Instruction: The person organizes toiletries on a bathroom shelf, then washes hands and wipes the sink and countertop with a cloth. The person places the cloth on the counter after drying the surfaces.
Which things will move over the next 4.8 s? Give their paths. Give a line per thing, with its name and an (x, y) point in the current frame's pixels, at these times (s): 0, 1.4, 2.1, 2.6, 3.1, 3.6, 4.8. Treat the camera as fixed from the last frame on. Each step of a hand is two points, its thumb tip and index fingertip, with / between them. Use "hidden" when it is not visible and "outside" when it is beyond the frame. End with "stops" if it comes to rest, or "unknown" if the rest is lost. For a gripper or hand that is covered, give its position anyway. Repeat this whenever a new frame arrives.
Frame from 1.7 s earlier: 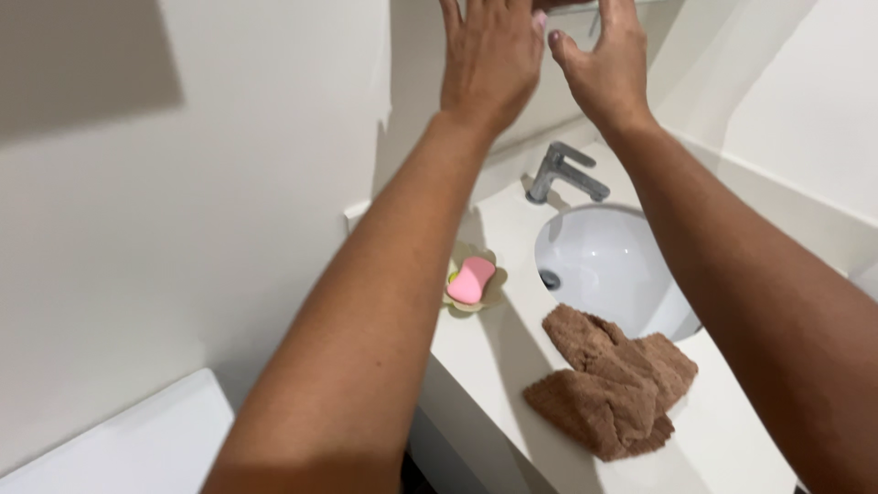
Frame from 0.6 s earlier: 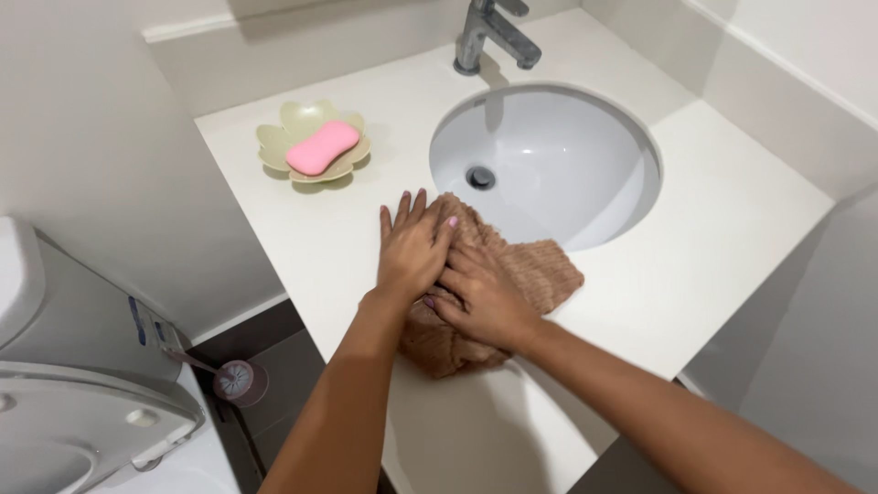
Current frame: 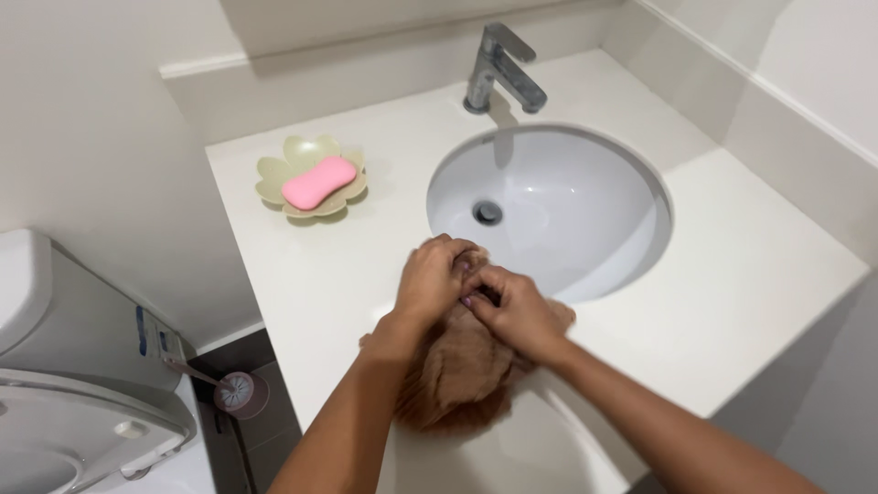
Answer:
brown cloth: (464, 350) (514, 267) stops
left hand: (464, 262)/(473, 246) (550, 334)/(553, 305) (505, 147)/(493, 142) (500, 160)/(497, 154) (495, 154)/(500, 151) (497, 158)/(504, 157) (495, 155)/(503, 159)
right hand: (467, 299)/(463, 294) (517, 102)/(511, 79) (508, 54)/(502, 41) (504, 118)/(493, 119) (500, 124)/(492, 129) (501, 124)/(491, 124) (501, 126)/(492, 139)

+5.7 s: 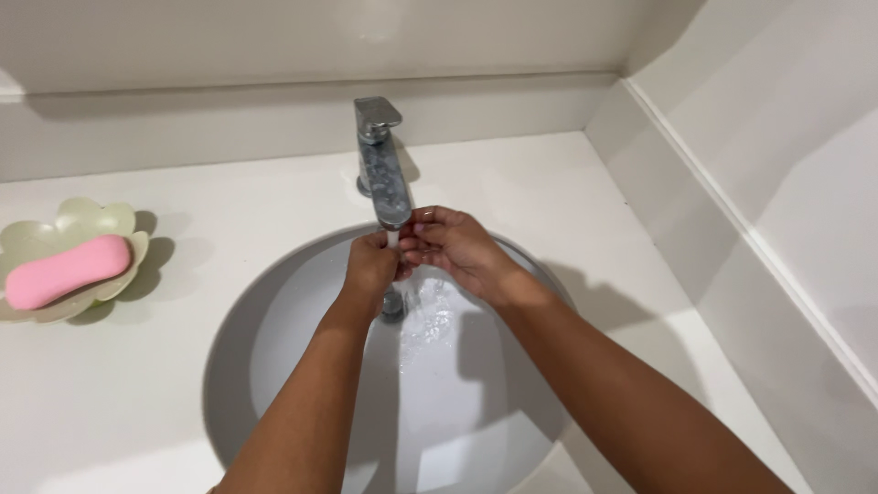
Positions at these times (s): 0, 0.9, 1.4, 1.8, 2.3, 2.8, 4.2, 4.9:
brown cloth: outside outside outside outside outside outside (461, 151) (484, 136)
left hand: (405, 245)/(413, 248) (404, 230)/(419, 229) (425, 218)/(432, 217) (413, 221)/(421, 229) (346, 265)/(364, 247) (394, 244)/(399, 232) (465, 168)/(437, 137) (489, 161)/(456, 134)
right hand: (418, 224)/(405, 223) (399, 225)/(388, 229) (391, 170)/(383, 117) (394, 200)/(381, 156) (245, 456)/(225, 444) (162, 490)/(122, 461) (455, 171)/(452, 134) (480, 167)/(468, 143)

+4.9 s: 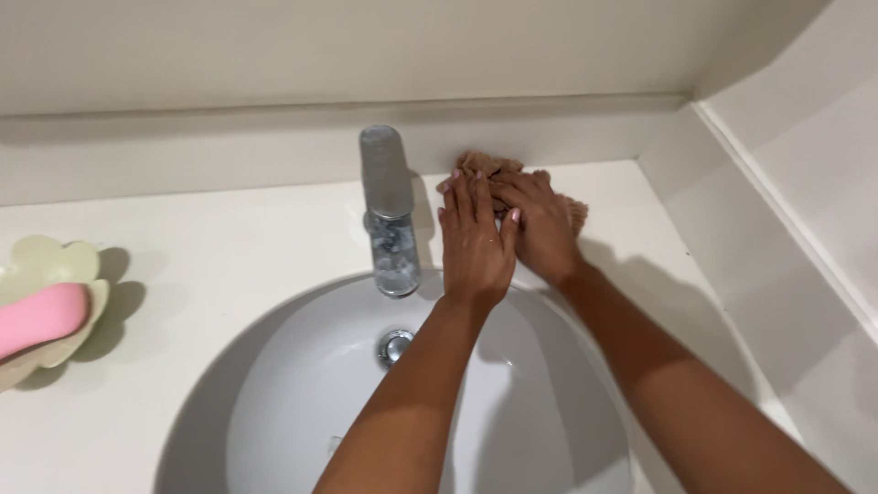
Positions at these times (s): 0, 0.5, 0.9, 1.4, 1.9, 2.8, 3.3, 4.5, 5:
brown cloth: (510, 192) (626, 189) (670, 225) (716, 324) (712, 442) (324, 392) (268, 246) (168, 244) (154, 259)
left hand: (516, 212)/(479, 175) (589, 247)/(562, 214) (677, 289)/(647, 246) (726, 370)/(699, 313) (677, 421)/(660, 385) (359, 294)/(354, 269) (294, 240)/(256, 196) (170, 257)/(145, 206) (119, 297)/(66, 239)
right hand: (505, 214)/(493, 186) (634, 213)/(620, 183) (669, 281)/(659, 237) (711, 362)/(697, 329) (688, 475)/(671, 426) (373, 323)/(368, 289) (295, 249)/(287, 207) (207, 257)/(187, 222) (201, 253)/(179, 227)

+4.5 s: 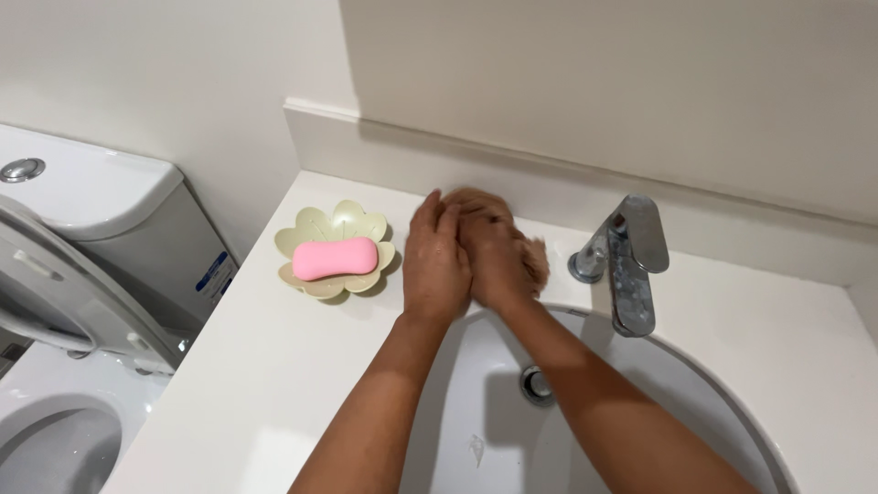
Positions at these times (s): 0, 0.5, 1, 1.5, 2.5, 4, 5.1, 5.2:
brown cloth: (491, 236) (480, 242) (473, 239) (455, 230) (313, 278) (474, 234) (666, 307) (672, 314)
flower-shaped soap dish with pink soap: (336, 252) (336, 252) (348, 253) (353, 237) (355, 212) (336, 232) stops
left hand: (447, 243)/(447, 202) (392, 259)/(378, 208) (310, 237)/(285, 221) (286, 232)/(293, 223) (280, 207)/(287, 199) (278, 236)/(274, 228) (611, 267)/(604, 215) (639, 287)/(621, 234)
right hand: (457, 251)/(453, 221) (454, 247)/(445, 223) (441, 255)/(440, 220) (417, 254)/(419, 212) (295, 306)/(286, 296) (475, 247)/(451, 211) (647, 270)/(657, 242) (642, 275)/(645, 248)

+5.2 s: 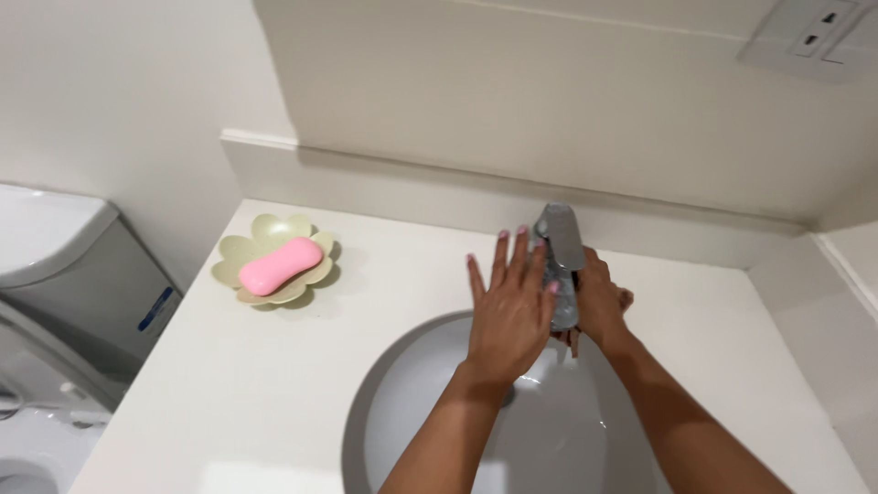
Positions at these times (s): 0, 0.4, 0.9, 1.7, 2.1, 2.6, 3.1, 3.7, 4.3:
brown cloth: (593, 305) (580, 299) (624, 305) (533, 244) (520, 254) (534, 307) (324, 437) (226, 427) (228, 414)
left hand: (551, 280)/(533, 234) (553, 343)/(556, 312) (582, 282)/(577, 260) (523, 279)/(532, 265) (511, 281)/(503, 248) (535, 279)/(506, 229) (290, 348)/(283, 346) (218, 435)/(227, 386) (182, 429)/(185, 376)
right hand: (564, 272)/(564, 248) (575, 285)/(576, 260) (564, 271)/(559, 268) (527, 266)/(517, 229) (520, 290)/(519, 254) (528, 302)/(530, 273) (324, 467)/(316, 395) (239, 482)/(226, 441) (209, 445)/(182, 410)

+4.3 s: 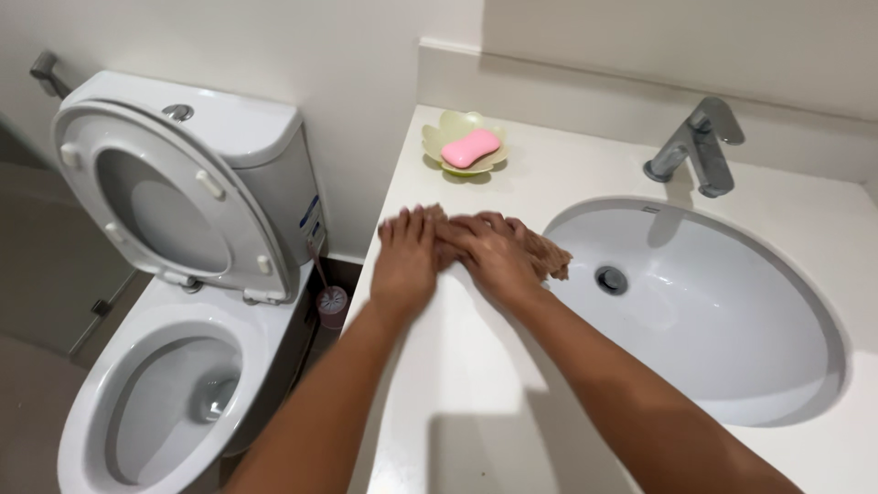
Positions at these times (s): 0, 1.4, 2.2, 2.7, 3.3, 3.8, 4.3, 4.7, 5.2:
brown cloth: (466, 244) (433, 400) (640, 488) outside outside outside outside outside outside
left hand: (431, 254)/(427, 220) (406, 470)/(376, 417) outside outside outside outside outside outside (861, 398)/outside
right hand: (460, 260)/(441, 235) (440, 436)/(407, 441) outside outside outside outside outside outside (852, 459)/outside

